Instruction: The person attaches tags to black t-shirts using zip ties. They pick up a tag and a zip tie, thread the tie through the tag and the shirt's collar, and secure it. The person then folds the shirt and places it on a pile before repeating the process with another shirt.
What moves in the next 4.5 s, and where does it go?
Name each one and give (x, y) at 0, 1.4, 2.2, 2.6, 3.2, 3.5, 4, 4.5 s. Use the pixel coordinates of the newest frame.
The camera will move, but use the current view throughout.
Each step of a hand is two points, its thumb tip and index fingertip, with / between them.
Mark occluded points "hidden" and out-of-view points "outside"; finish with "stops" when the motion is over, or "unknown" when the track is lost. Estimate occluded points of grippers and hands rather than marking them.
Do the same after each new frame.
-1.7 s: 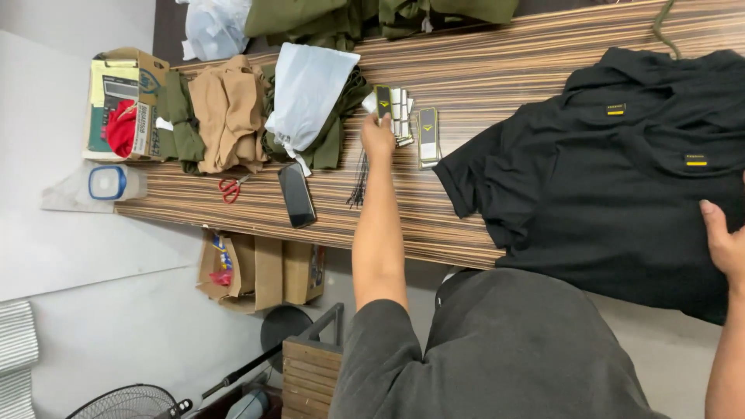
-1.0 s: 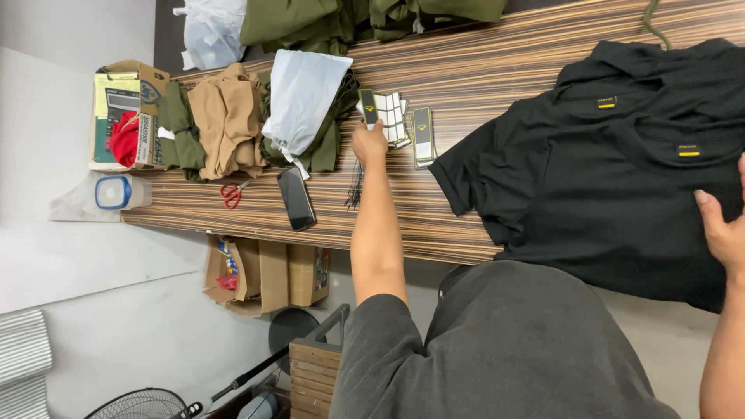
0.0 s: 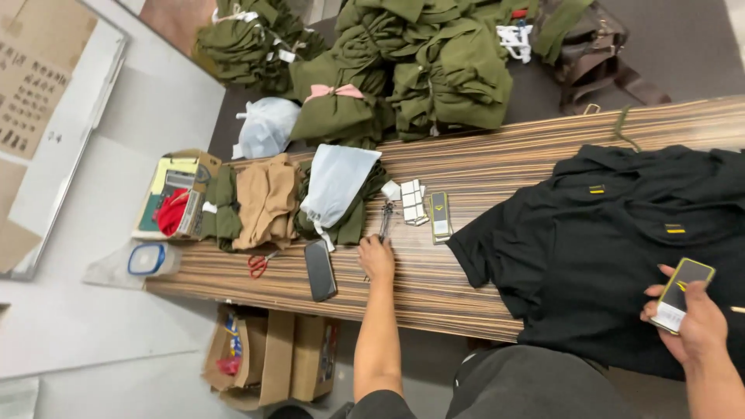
black and yellow hang tag: (681, 296) (666, 295) (667, 296) (668, 295) (686, 298) (669, 294) (692, 275) (702, 276)
thin black zip tie: hidden hidden hidden (377, 236) (370, 227) (372, 234) (543, 219) (665, 235)
left hand: (386, 237)/(376, 237) (372, 236)/(376, 240) (367, 228)/(366, 232) (371, 231)/(368, 233) (360, 225)/(361, 228) (356, 228)/(370, 227) (525, 208)/(551, 223) (656, 229)/(662, 230)
right hand: (698, 272)/(663, 266) (683, 275)/(650, 269) (686, 278)/(648, 270) (689, 278)/(650, 270) (688, 277)/(669, 270) (665, 274)/(650, 274) (687, 258)/(678, 249) (698, 258)/(689, 253)

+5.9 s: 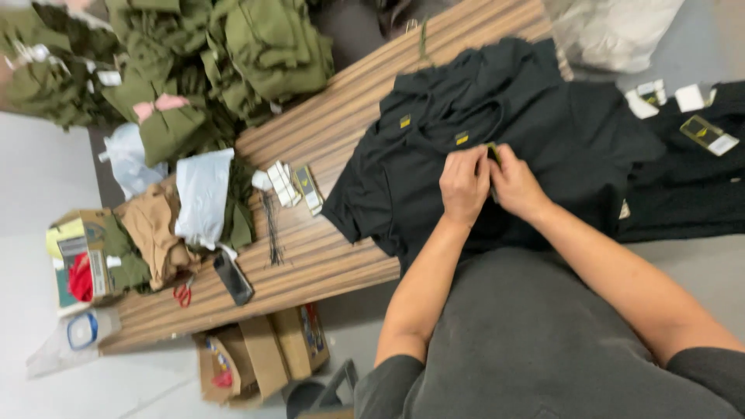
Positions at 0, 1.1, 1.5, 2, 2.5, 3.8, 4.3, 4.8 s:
black and yellow hang tag: (494, 170) (497, 177) (481, 189) (489, 190) (480, 188) (479, 183) (475, 183) (472, 184)
thin black zip tie: (484, 151) (486, 155) (474, 159) (475, 160) (467, 151) (455, 146) stops
black t-shirt: (501, 192) (501, 192) (501, 192) (501, 192) (501, 192) (498, 199) (492, 204) (484, 204)
left hand: (485, 152)/(485, 147) (484, 158)/(479, 153) (475, 166)/(471, 161) (472, 169)/(467, 164) (438, 165)/(431, 156) (441, 148)/(441, 144) (439, 151)/(443, 153) (434, 155)/(443, 163)
right hand: (488, 160)/(488, 158) (486, 167)/(474, 163) (484, 156)/(471, 167) (479, 141)/(481, 149) (472, 147)/(471, 144) (465, 132)/(473, 135) (468, 125)/(477, 140) (465, 128)/(474, 141)

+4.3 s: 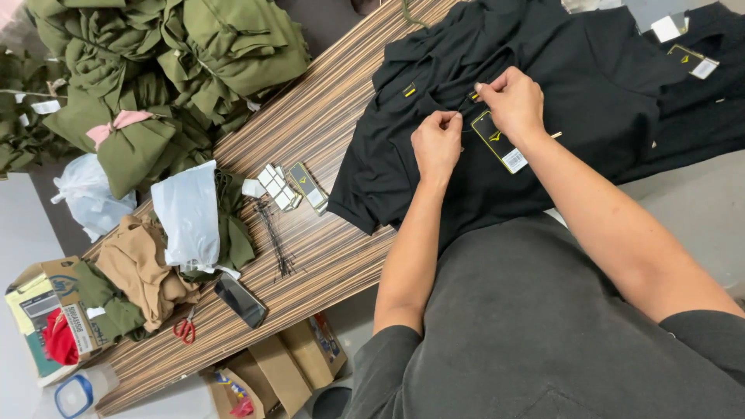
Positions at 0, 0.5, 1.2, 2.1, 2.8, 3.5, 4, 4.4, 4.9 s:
thin black zip tie: (469, 111) (468, 111) (471, 110) (482, 101) (497, 94) (504, 96) stops
left hand: (456, 115)/(458, 117) (453, 119)/(462, 127) (456, 116)/(466, 125) (477, 103)/(473, 100) (495, 95)/(500, 87) stops
right hand: (480, 82)/(492, 96) (478, 85)/(490, 98) (479, 86)/(491, 98) (489, 77)/(507, 87) (500, 85)/(507, 93) (509, 86)/(512, 88) (506, 95)/(505, 92) stops

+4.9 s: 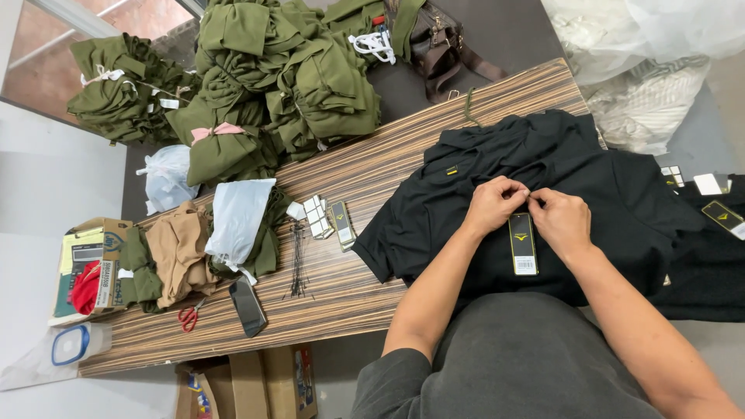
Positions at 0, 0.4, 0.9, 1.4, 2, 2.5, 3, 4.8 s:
black and yellow hang tag: (523, 243) (523, 244) (527, 241) (527, 236) (597, 300) hidden hidden hidden
black t-shirt: (527, 250) (527, 250) (527, 250) (532, 246) (657, 355) outside outside hidden
black t-shirt: (456, 163) (456, 163) (456, 163) (456, 163) (456, 163) (456, 163) (456, 163) (505, 221)
left hand: (527, 194)/(526, 190) (528, 198)/(523, 197) (452, 221)/(443, 209) (446, 303)/(437, 310) (390, 314)/(392, 321) (675, 302)/(673, 282) outside (379, 289)/(384, 294)
right hand: (532, 198)/(532, 195) (532, 200)/(531, 199) (592, 228)/(620, 204) (685, 273)/(688, 261) outside unknown

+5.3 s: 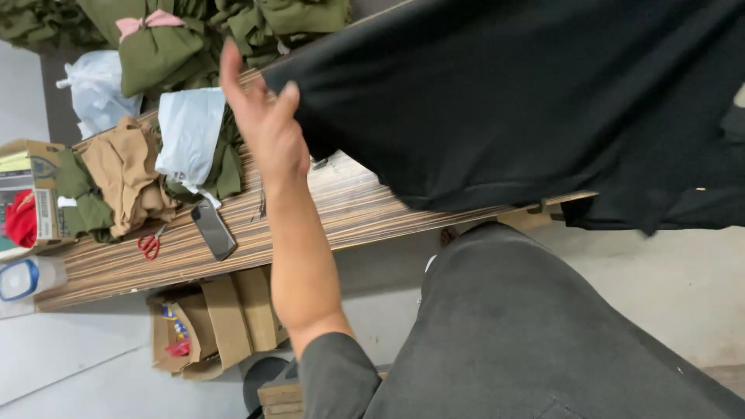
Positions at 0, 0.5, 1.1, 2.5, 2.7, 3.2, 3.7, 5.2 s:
black t-shirt: (524, 105) (559, 78) (502, 141) (498, 153) (501, 155) (492, 154) (498, 150) (515, 146)
left hand: (289, 80)/(234, 46) (349, 130)/(313, 111) (413, 140)/(399, 125) (366, 165)/(364, 169) (361, 167)/(357, 171) (408, 170)/(404, 157) (435, 179)/(436, 158) (243, 184)/(247, 187)

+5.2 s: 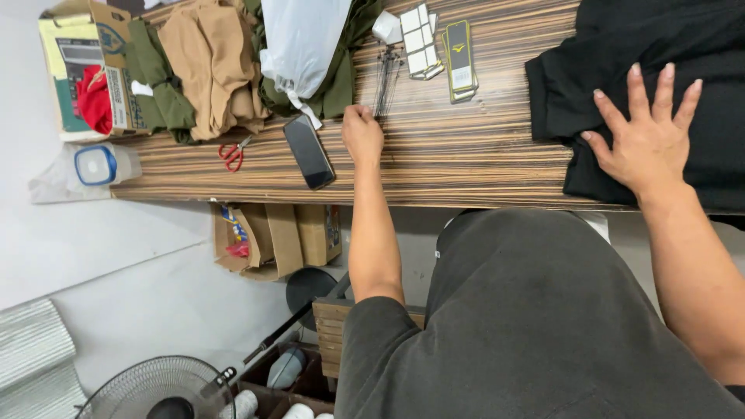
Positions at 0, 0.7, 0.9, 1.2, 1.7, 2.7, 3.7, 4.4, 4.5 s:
black and yellow hang tag: (460, 56) (462, 54) (458, 54) (411, 32) (400, 31) (732, 143) outside outside outside
thin black zip tie: (371, 106) hidden hidden hidden hidden (630, 163) outside outside outside
left hand: (363, 109)/(365, 112) (466, 60)/(452, 78) (456, 61)/(450, 82) (413, 43)/(414, 64) (417, 39)/(397, 51) (712, 159)/(681, 166) outside outside outside
right hand: (583, 131)/(594, 92) (588, 130)/(600, 92) (589, 130)/(600, 93) (588, 132)/(600, 94) (586, 133)/(599, 95) outside outside outside outside

